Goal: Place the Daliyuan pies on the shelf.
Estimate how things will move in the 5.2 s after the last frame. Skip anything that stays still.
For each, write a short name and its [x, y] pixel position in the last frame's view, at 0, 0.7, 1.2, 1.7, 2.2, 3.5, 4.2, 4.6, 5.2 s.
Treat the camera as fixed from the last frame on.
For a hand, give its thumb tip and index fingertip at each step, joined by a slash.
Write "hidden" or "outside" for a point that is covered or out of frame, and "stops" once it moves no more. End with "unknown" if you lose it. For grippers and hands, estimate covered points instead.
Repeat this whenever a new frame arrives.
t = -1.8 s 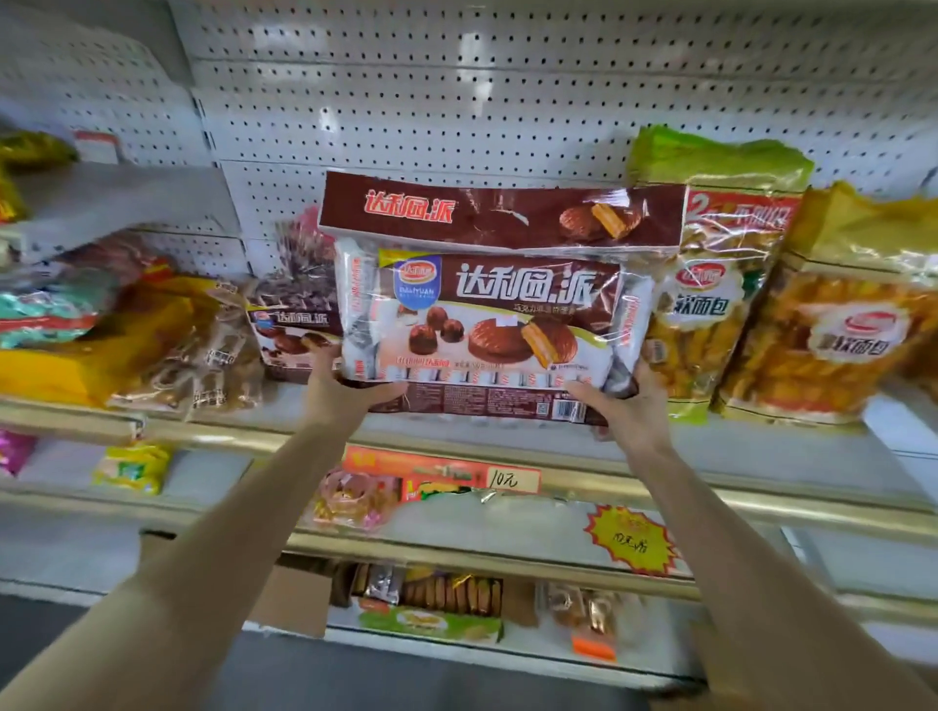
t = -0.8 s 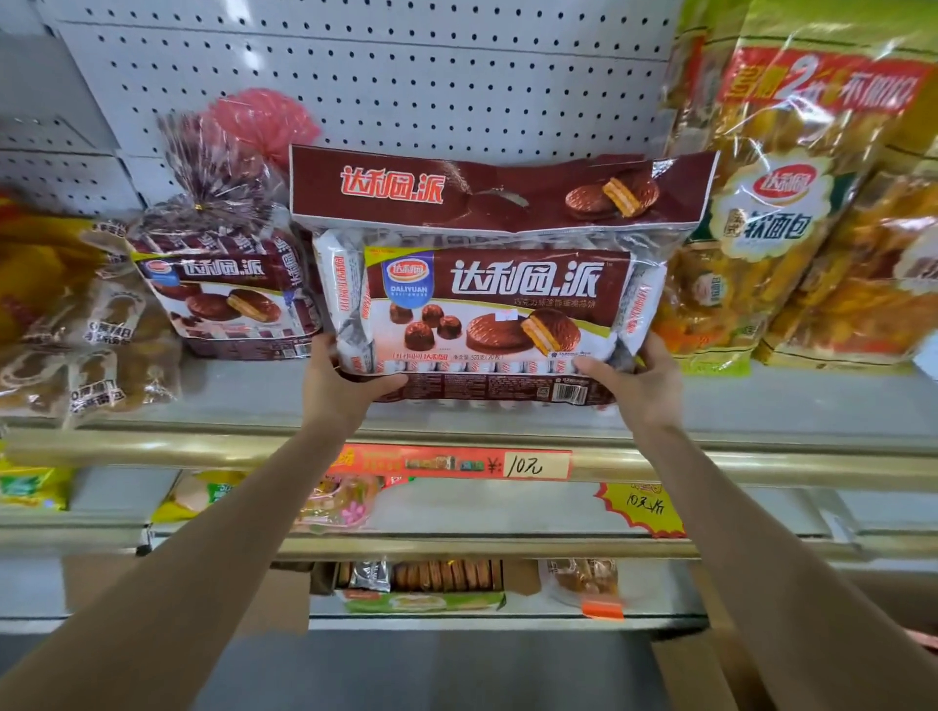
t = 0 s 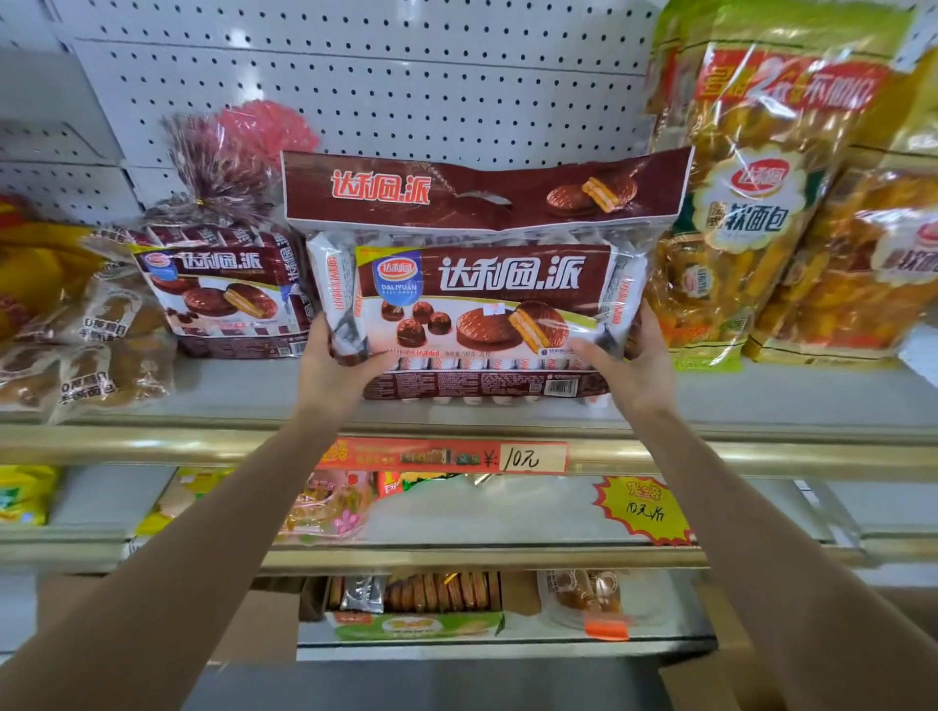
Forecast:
brown Daliyuan chocolate pie pack: [481, 281] [479, 275] [480, 263] [478, 253] [479, 248] [496, 216] [496, 216] hidden hidden
left hand: [396, 356]/[353, 314] [395, 312]/[336, 269] [395, 302]/[337, 262] [399, 294]/[345, 257] [401, 289]/[348, 251] [608, 221]/[511, 148] unknown
right hand: [570, 338]/[615, 295] [579, 316]/[612, 274] [567, 305]/[607, 266] [565, 292]/[606, 256] [564, 286]/[608, 253] [818, 221]/[840, 195] unknown

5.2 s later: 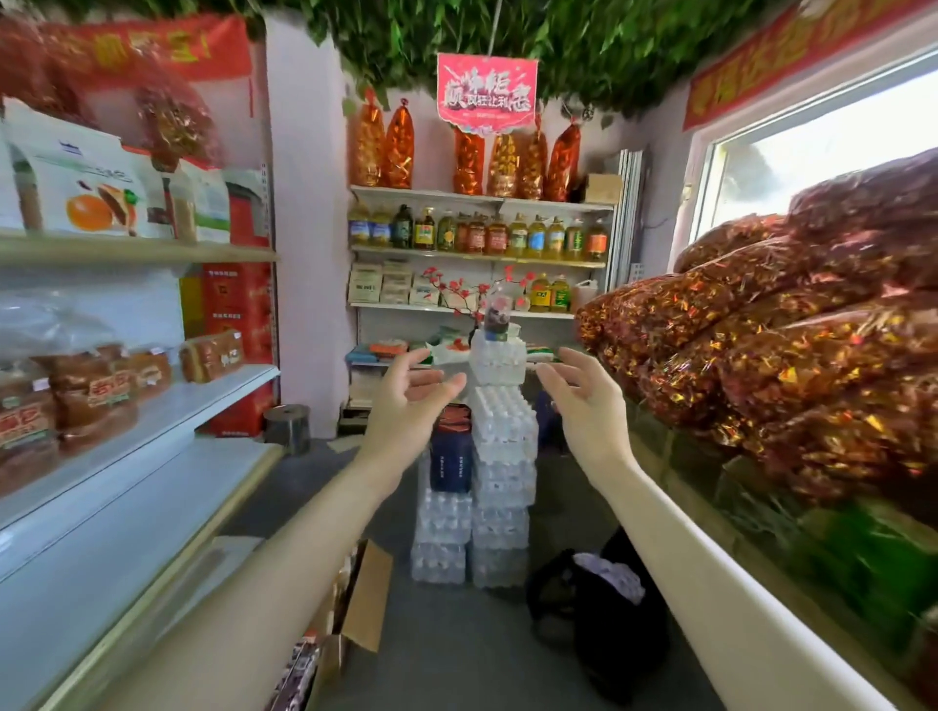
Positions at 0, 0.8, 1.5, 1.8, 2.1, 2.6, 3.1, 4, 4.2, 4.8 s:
brown Daliyuan chocolate pie pack: [298, 671] [298, 671] [298, 671] [298, 671] [298, 671] [298, 671] [298, 671] [260, 688] [264, 680] [278, 630]
left hand: [461, 370]/[435, 345] [458, 308]/[442, 299] [328, 357]/[309, 357] [277, 406]/[256, 408] [238, 468]/[214, 478] [239, 592]/[221, 614] [263, 666]/[252, 690] [260, 694]/outside [261, 690]/outside [266, 654]/[239, 704]
right hand: [541, 363]/[556, 341] [487, 304]/[492, 299] [345, 343]/[338, 341] [289, 388]/[281, 389] [253, 450]/[246, 451] [253, 557]/[250, 559] [277, 629]/[276, 627] [280, 657]/[281, 646] [283, 649]/[283, 638] [293, 601]/[290, 595]

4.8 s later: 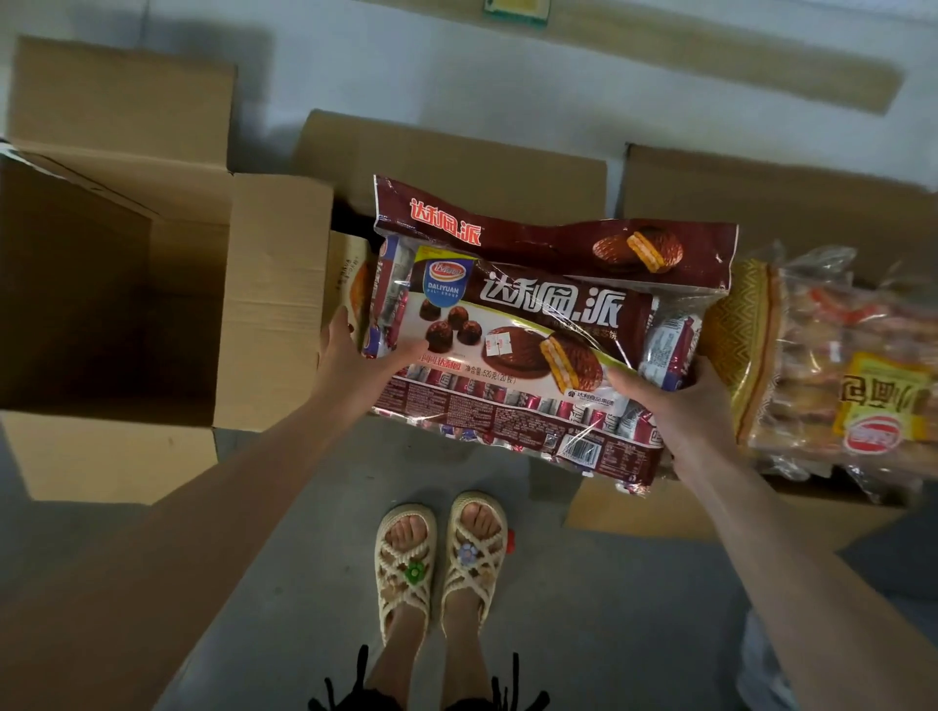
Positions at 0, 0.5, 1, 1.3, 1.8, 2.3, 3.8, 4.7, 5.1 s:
brown Daliyuan chocolate pie pack: [536, 337] [529, 285] hidden hidden hidden hidden hidden hidden hidden
left hand: [438, 334]/[363, 297] [355, 318]/[299, 293] unknown
right hand: [605, 371]/[640, 350] [682, 379]/[725, 321] unknown

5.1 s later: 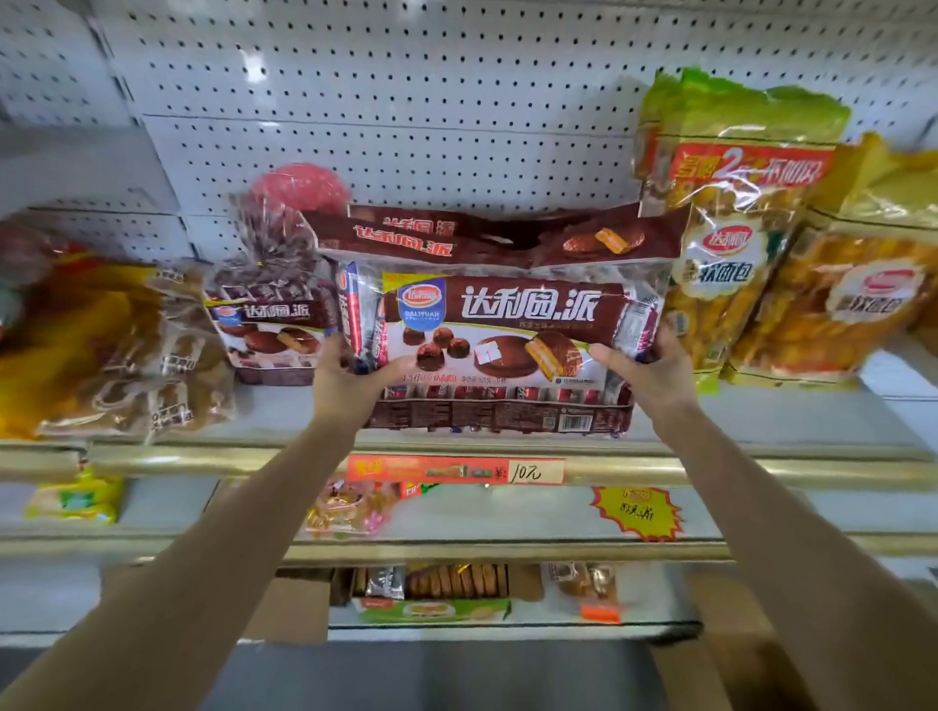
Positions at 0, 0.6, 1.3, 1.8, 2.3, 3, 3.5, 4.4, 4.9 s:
brown Daliyuan chocolate pie pack: [495, 328] [495, 349] [496, 366] [492, 358] [493, 339] [493, 330] [492, 326] [497, 333] [533, 354]
left hand: [411, 362]/[376, 342] [415, 373]/[391, 356] [409, 377]/[371, 344] [408, 372]/[369, 328] [408, 356]/[370, 318] [410, 347]/[380, 311] [410, 345]/[381, 308] [419, 350]/[382, 340] [635, 238]/[568, 195]
right hand: [588, 349]/[615, 326] [578, 360]/[602, 336] [576, 373]/[609, 346] [576, 361]/[600, 338] [571, 345]/[594, 325] [569, 336]/[593, 317] [569, 333]/[595, 314] [598, 332]/[620, 328] [880, 211]/[884, 213]

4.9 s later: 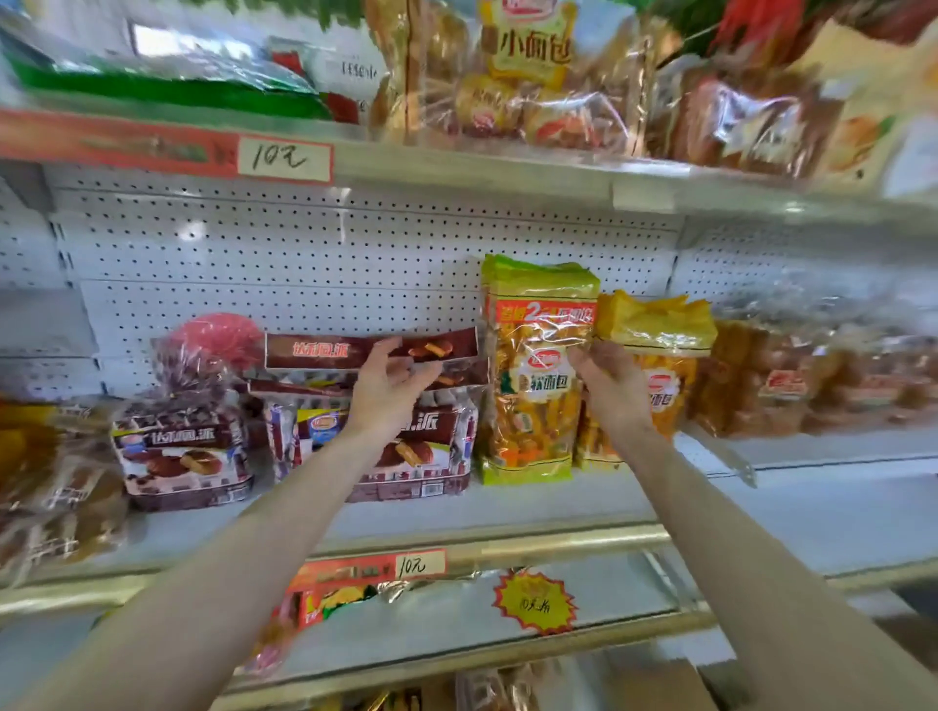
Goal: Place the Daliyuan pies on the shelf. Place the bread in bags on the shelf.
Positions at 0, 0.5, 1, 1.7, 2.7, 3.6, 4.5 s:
left hand: [439, 360]/[403, 334] [743, 238]/[707, 201] outside unknown
right hand: [568, 340]/[588, 339] [923, 255]/outside unknown

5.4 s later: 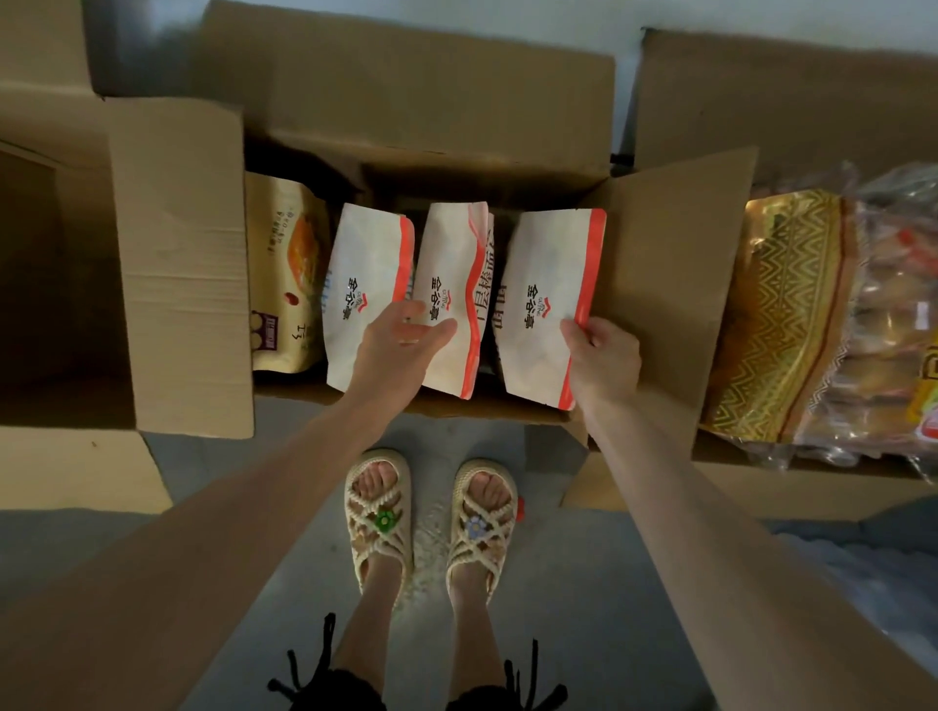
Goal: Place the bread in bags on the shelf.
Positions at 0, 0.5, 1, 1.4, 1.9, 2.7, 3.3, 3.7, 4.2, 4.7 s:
white chocolate bread bag with red top: [545, 305] [562, 308] [766, 282] hidden hidden hidden hidden hidden hidden hidden
left hand: [457, 316]/[432, 308] [473, 304]/[437, 286] unknown
right hand: [568, 315]/[559, 329] [605, 313]/[594, 339] unknown

